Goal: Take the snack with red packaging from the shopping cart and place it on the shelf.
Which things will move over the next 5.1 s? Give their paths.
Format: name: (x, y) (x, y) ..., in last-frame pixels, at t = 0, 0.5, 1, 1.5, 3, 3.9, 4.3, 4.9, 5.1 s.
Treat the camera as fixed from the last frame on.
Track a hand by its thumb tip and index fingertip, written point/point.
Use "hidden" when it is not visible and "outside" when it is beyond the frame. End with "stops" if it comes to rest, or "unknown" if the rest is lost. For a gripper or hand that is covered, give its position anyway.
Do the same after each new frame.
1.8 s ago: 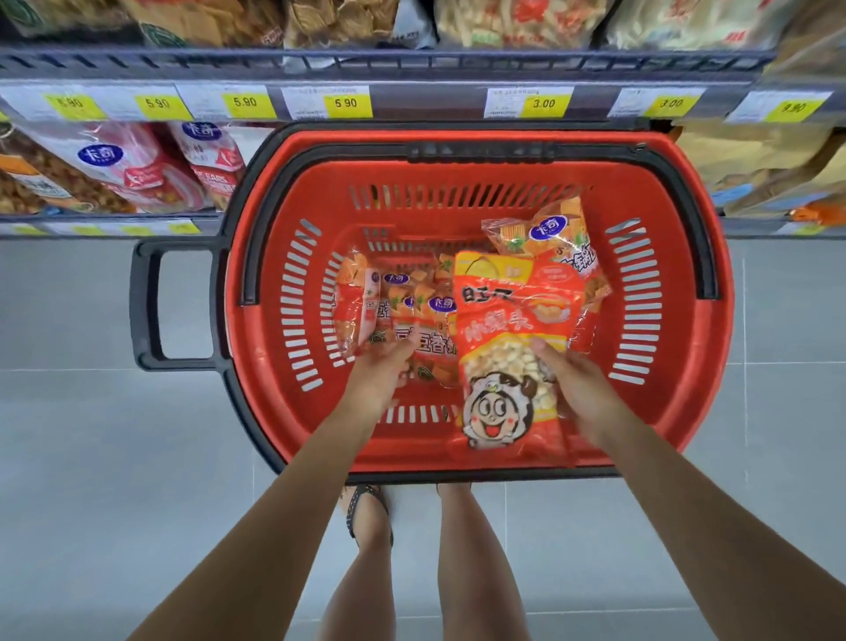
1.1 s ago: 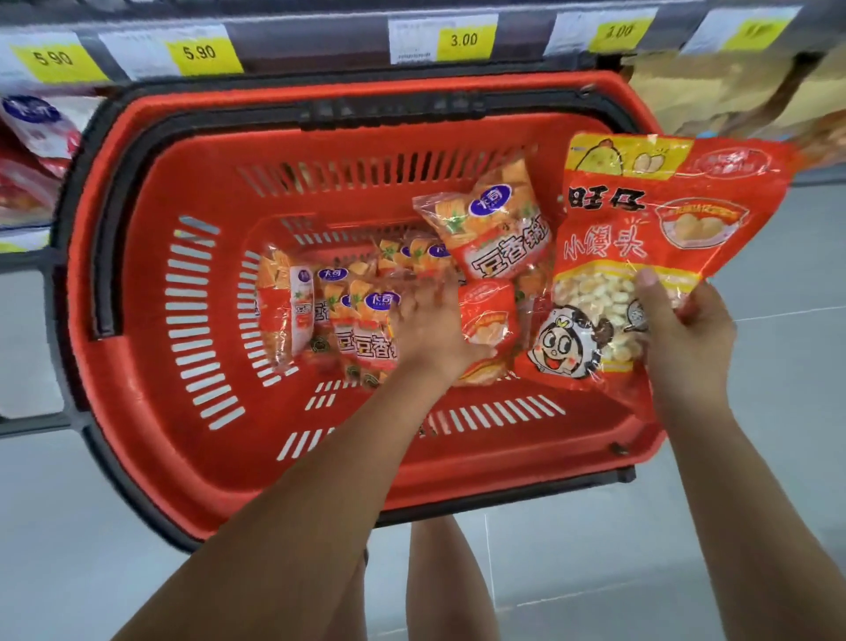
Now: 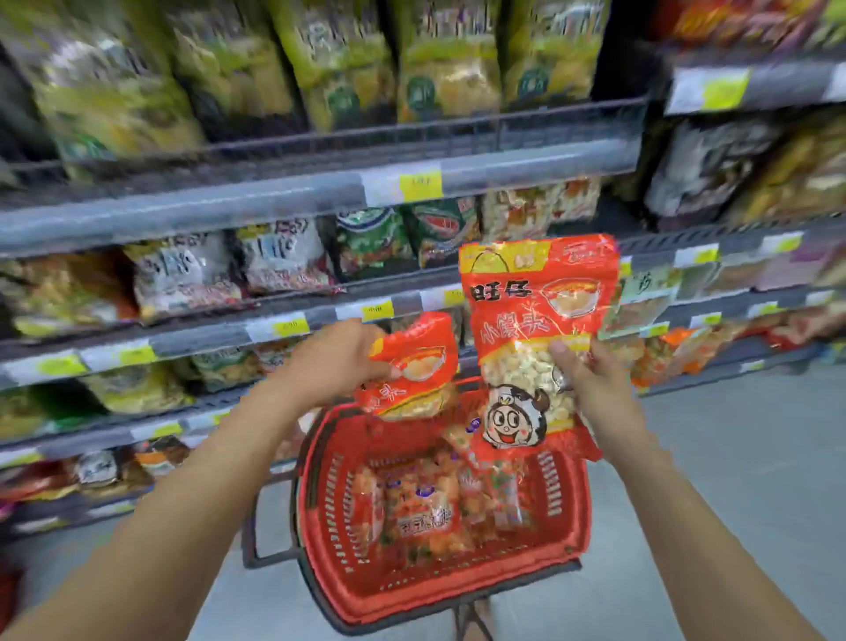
red snack bag with panda cartoon: (531, 344) outside hidden hidden hidden hidden hidden hidden hidden

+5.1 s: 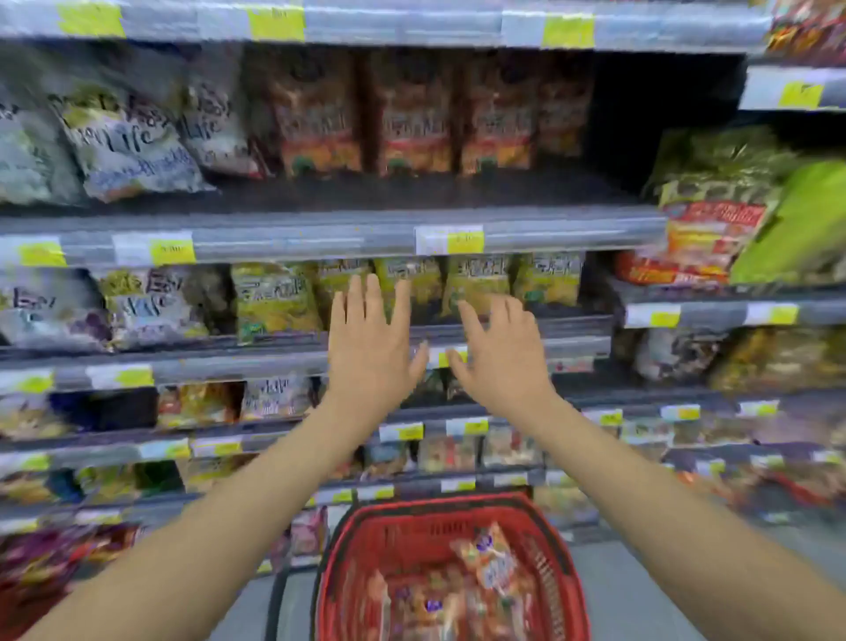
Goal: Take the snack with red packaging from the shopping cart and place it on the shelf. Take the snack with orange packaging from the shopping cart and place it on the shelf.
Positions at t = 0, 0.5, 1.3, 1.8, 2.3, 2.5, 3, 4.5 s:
orange snack bag: (431, 616) (431, 616) (441, 631) (427, 592) (378, 517) (370, 466) (407, 240) (530, 125)
orange snack bag: (493, 564) (493, 564) (489, 569) (490, 564) (486, 472) (502, 415) (567, 214) (584, 126)
left hand: (428, 341)/(397, 280) (439, 557)/(413, 517) outside/(437, 599) (444, 612)/(424, 559) (406, 533)/(370, 476) (403, 475)/(358, 417) (441, 254)/(373, 183) (566, 134)/(517, 76)
right hand: (449, 349)/(469, 300) (479, 590)/(492, 560) (487, 607)/(482, 560) (491, 597)/(486, 552) (481, 528)/(482, 470) (494, 470)/(500, 413) (544, 263)/(575, 196) (568, 134)/(612, 96)

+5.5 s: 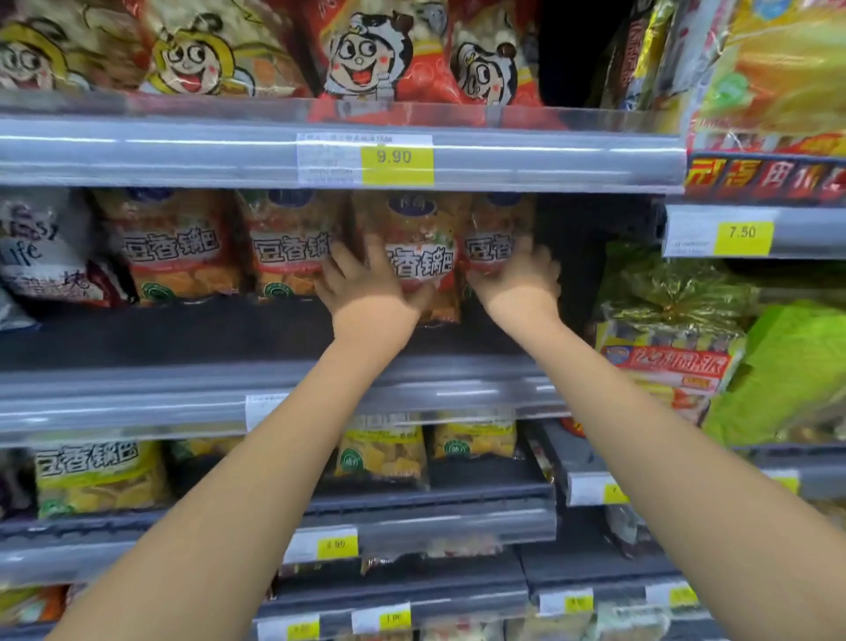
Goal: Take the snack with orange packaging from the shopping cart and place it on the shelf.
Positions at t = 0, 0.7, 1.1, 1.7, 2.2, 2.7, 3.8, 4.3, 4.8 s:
orange snack bag: (412, 258) (301, 267) stops
orange snack bag: outside outside outside outside outside outside outside outside (122, 259)
orange snack bag: outside outside outside outside outside outside outside (224, 366) (240, 252)
left hand: (432, 279)/(363, 228) outside/(243, 638) outside outside outside outside outside/(68, 636) (111, 418)/(9, 259) (177, 303)/(144, 217)
right hand: (471, 270)/(520, 240) outside outside outside outside outside outside/(276, 640) (253, 422)/(288, 295) (256, 289)/(280, 204)

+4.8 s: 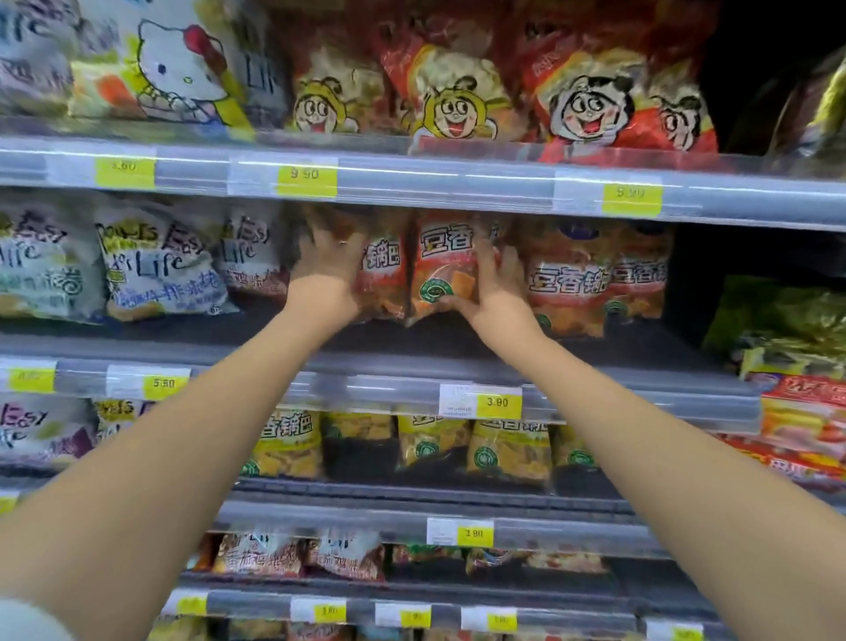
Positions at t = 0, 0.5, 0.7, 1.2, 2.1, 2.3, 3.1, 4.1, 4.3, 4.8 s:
left hand: (377, 301)/(361, 229) (357, 305)/(349, 243) (377, 310)/(353, 236) (419, 500)/(392, 417) outside outside outside outside outside outside
right hand: (445, 294)/(475, 224) (456, 322)/(461, 250) (461, 314)/(479, 256) (454, 499)/(463, 444) outside outside outside outside outside outside

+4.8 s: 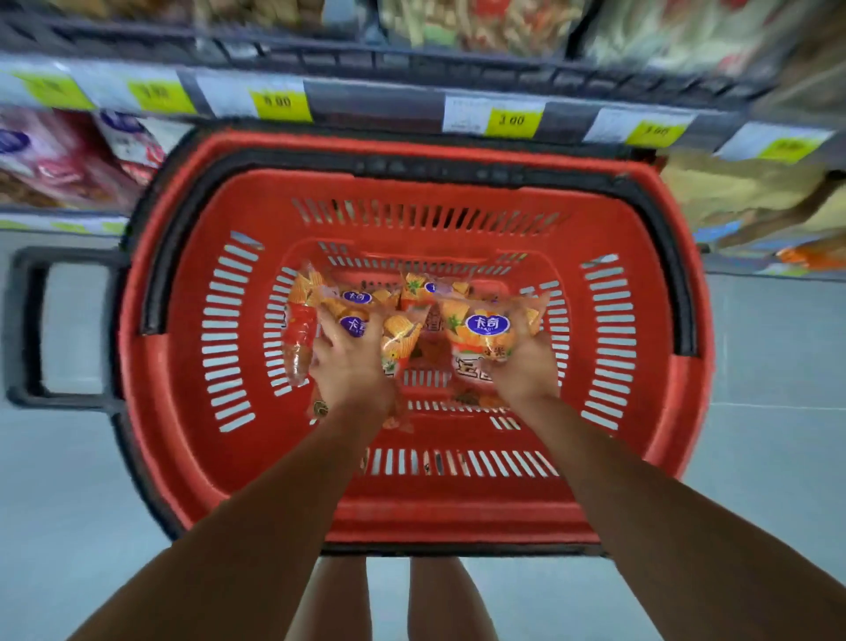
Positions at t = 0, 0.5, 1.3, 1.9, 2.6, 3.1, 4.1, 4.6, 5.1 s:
orange snack bag: (370, 354) (61, 95) hidden hidden hidden hidden hidden hidden hidden
orange snack bag: (492, 349) outside hidden hidden hidden hidden hidden hidden hidden

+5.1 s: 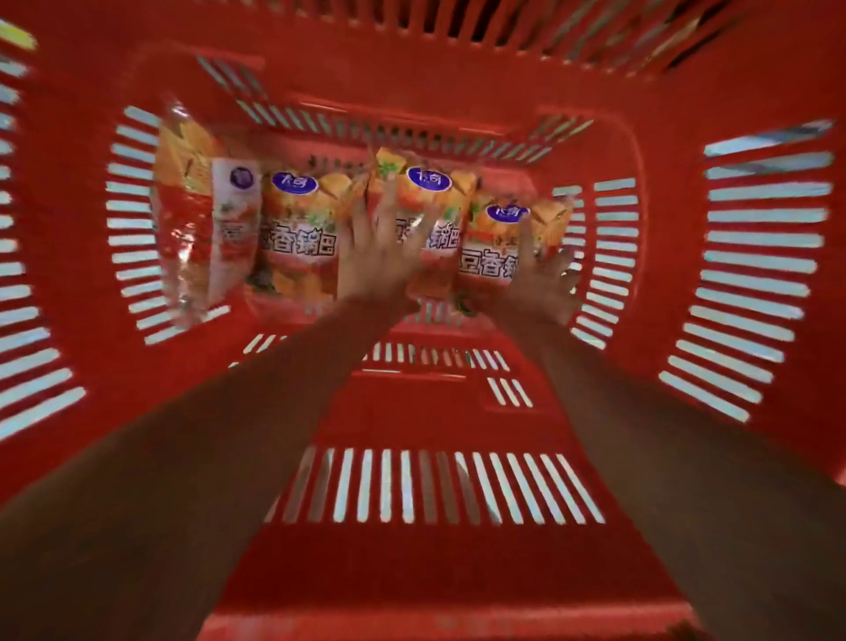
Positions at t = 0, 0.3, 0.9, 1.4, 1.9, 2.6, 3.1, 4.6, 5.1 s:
left hand: (418, 306)/(430, 200) (409, 269)/(444, 199) unknown
right hand: (468, 290)/(533, 214) (471, 282)/(521, 215) (579, 583)/(810, 280) unknown

